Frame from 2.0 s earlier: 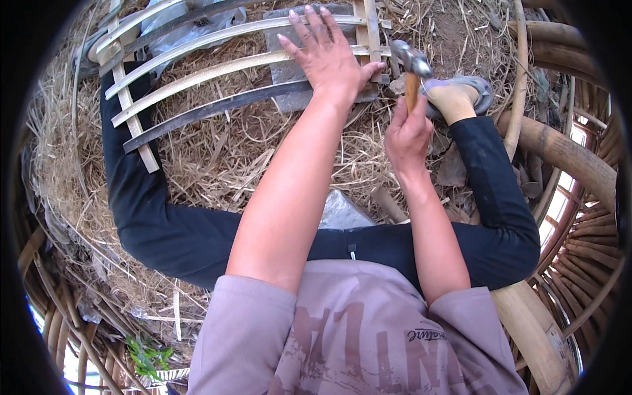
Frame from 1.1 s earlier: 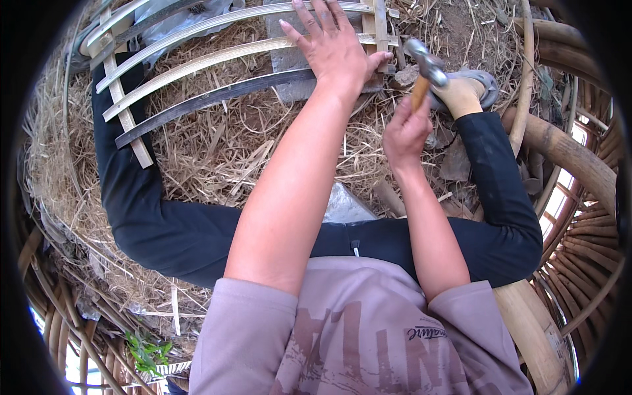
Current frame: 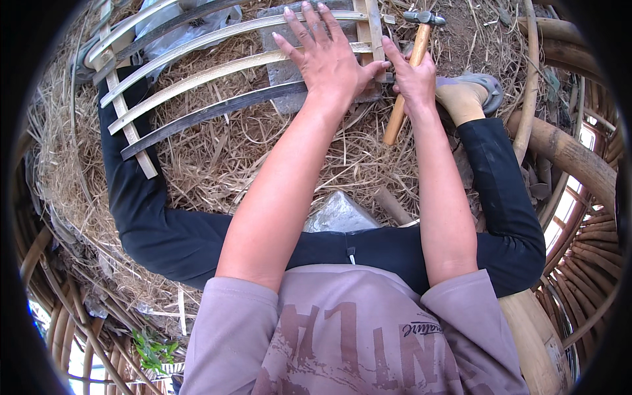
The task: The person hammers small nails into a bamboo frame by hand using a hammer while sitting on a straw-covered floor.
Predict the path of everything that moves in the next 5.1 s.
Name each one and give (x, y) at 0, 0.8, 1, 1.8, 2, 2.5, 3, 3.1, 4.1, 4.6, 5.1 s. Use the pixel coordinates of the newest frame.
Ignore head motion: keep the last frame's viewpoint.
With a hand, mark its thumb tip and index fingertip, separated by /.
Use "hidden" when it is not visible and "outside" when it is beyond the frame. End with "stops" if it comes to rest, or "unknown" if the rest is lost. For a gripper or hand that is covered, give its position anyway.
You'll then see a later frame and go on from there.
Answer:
ball-peen hammer with wooden handle: (414, 65) (406, 67) (409, 66) (443, 82) (413, 83) (422, 85) (426, 94) (427, 87) (428, 85) (419, 80) (407, 82)
left hand: (382, 63)/(317, 11) (377, 64)/(376, 31) (374, 53)/(376, 41) (378, 49)/(377, 47) (379, 50)/(377, 48) (380, 49)/(377, 47) (378, 47)/(380, 45) (376, 49)/(376, 48) (394, 65)/outside (390, 56)/outside (388, 61)/outside
right hand: (381, 41)/(407, 56) (377, 43)/(396, 55) (379, 44)/(397, 56) (430, 89)/(429, 100) (408, 96)/(412, 103) (406, 99)/(413, 104) (403, 105)/(408, 109) (406, 97)/(409, 106) (413, 90)/(411, 100) (408, 86)/(409, 97) (399, 96)/(403, 102)

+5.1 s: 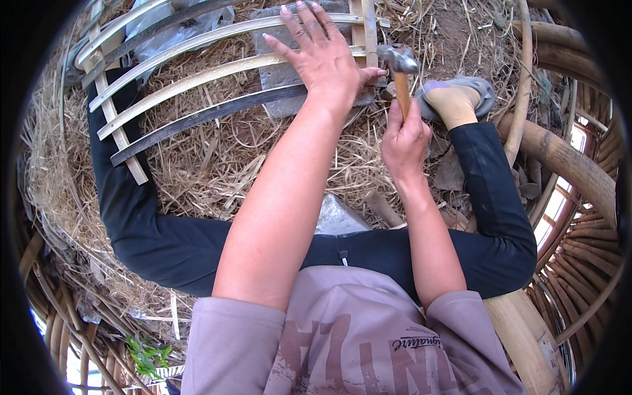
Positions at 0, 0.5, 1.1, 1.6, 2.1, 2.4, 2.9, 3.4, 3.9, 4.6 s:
ball-peen hammer with wooden handle: (402, 87) (415, 99) (404, 93) (427, 86) (411, 66) (404, 68) (402, 67) (401, 69) (419, 70) (413, 88)
right hand: (393, 101)/(397, 107) (393, 106)/(400, 108) (395, 105)/(398, 110) (406, 88)/(412, 100) (376, 47)/(402, 63) (377, 47)/(398, 60) (376, 46)/(395, 59) (376, 49)/(391, 62) (400, 48)/(408, 64) (401, 98)/(404, 101)

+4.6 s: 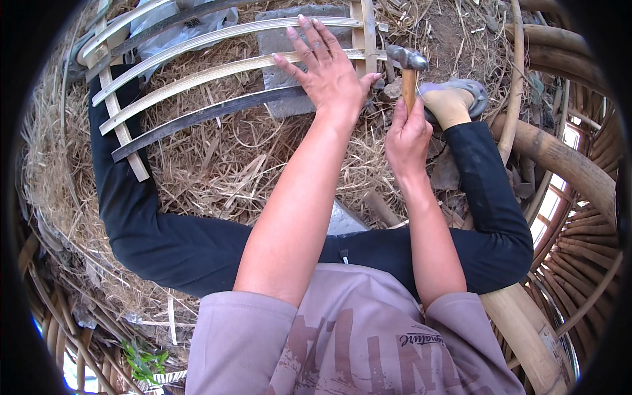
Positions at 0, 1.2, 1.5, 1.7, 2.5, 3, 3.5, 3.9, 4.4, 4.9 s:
ball-peen hammer with wooden handle: (409, 89) (412, 99) (411, 91) (401, 90) (405, 67) (394, 67) (393, 69) (392, 67) (439, 98) (410, 93)
left hand: (377, 76)/(313, 22) (375, 72)/(312, 24) (379, 75)/(312, 24) (377, 78)/(313, 27) (378, 78)/(319, 25) (369, 79)/(351, 39) (368, 62)/(368, 51) (367, 56)/(371, 51) stops
right hand: (397, 98)/(400, 102) (395, 107)/(395, 112) (399, 97)/(401, 104) (393, 97)/(396, 104) (378, 44)/(397, 64) (374, 45)/(383, 59) (374, 45)/(383, 59) (374, 47)/(382, 59) (421, 92)/(423, 99) (400, 106)/(401, 112)

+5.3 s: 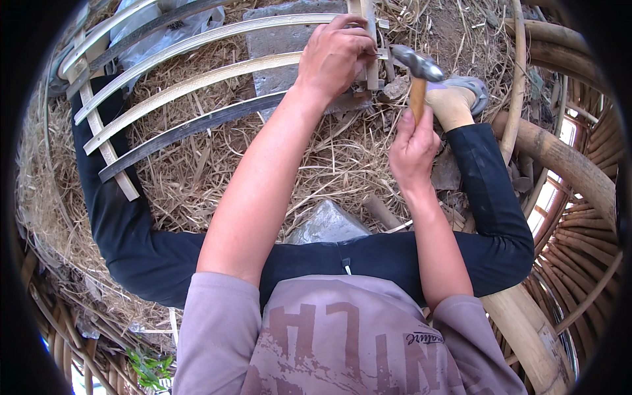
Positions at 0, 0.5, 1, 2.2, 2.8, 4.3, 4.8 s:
ball-peen hammer with wooden handle: (418, 97) (405, 97) (426, 102) (501, 154) (413, 109) (399, 97) (396, 99)
right hand: (403, 109)/(405, 113) (398, 113)/(404, 115) (398, 108)/(403, 110) (495, 163)/(468, 160) (409, 115)/(404, 124) (393, 107)/(396, 112) (393, 109)/(393, 111)

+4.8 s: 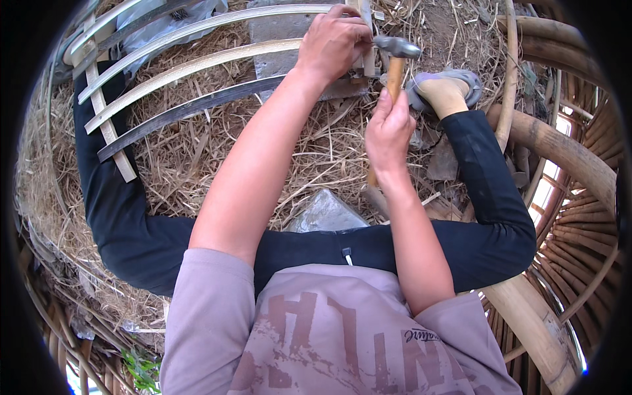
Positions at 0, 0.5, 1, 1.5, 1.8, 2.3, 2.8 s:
ball-peen hammer with wooden handle: (393, 85) (409, 91) (412, 83) (432, 85) (453, 86) (433, 85) (417, 79)
left hand: (366, 42)/(368, 38) (366, 39)/(368, 38) (366, 43)/(369, 40) (365, 42)/(369, 36) (373, 51)/(373, 26) (377, 63)/(319, 21) (367, 54)/(297, 18)
right hand: (390, 94)/(390, 96) (396, 98)/(395, 102) (397, 87)/(396, 95) (418, 86)/(411, 94) (445, 86)/(431, 93) (426, 83)/(414, 93) (409, 79)/(398, 89)

